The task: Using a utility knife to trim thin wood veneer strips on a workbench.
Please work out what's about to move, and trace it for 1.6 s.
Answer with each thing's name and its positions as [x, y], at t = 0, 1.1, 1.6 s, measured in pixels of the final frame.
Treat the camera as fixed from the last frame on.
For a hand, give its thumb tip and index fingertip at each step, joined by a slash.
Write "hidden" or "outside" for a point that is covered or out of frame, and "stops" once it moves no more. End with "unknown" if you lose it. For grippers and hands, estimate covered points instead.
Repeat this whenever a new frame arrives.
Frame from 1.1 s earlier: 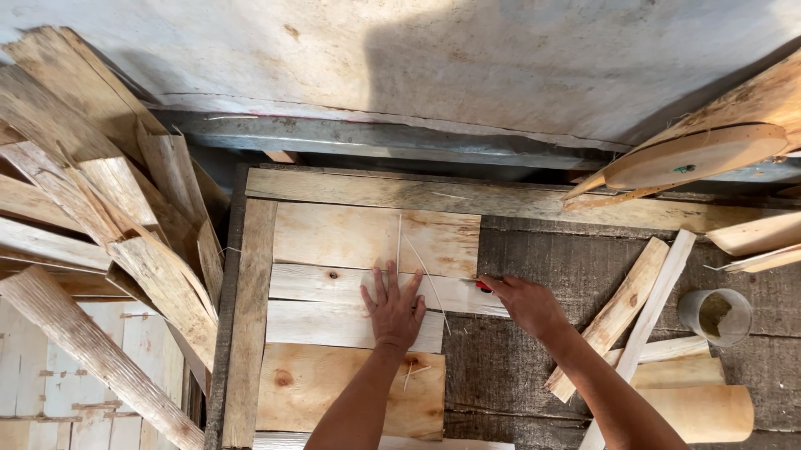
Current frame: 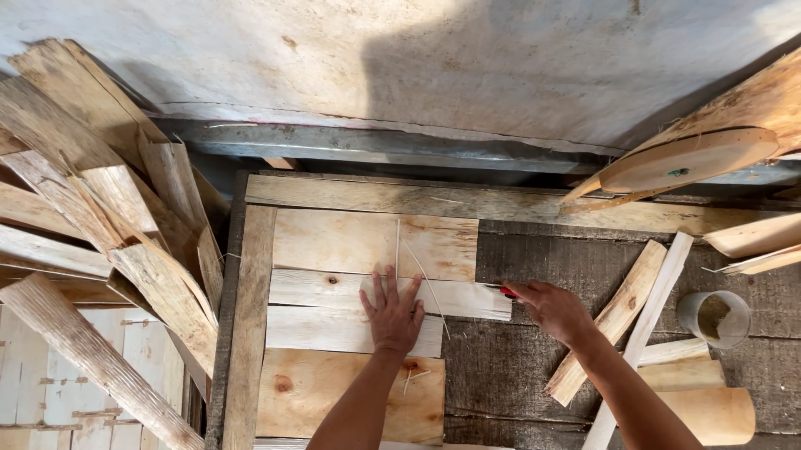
red utility knife: [507, 291] [478, 286] [431, 287]
left hand: [420, 302]/[419, 275] [419, 300]/[404, 272] [395, 284]/[388, 268]
right hand: [520, 304]/[503, 280] [481, 295]/[484, 285] [431, 300]/[438, 294]

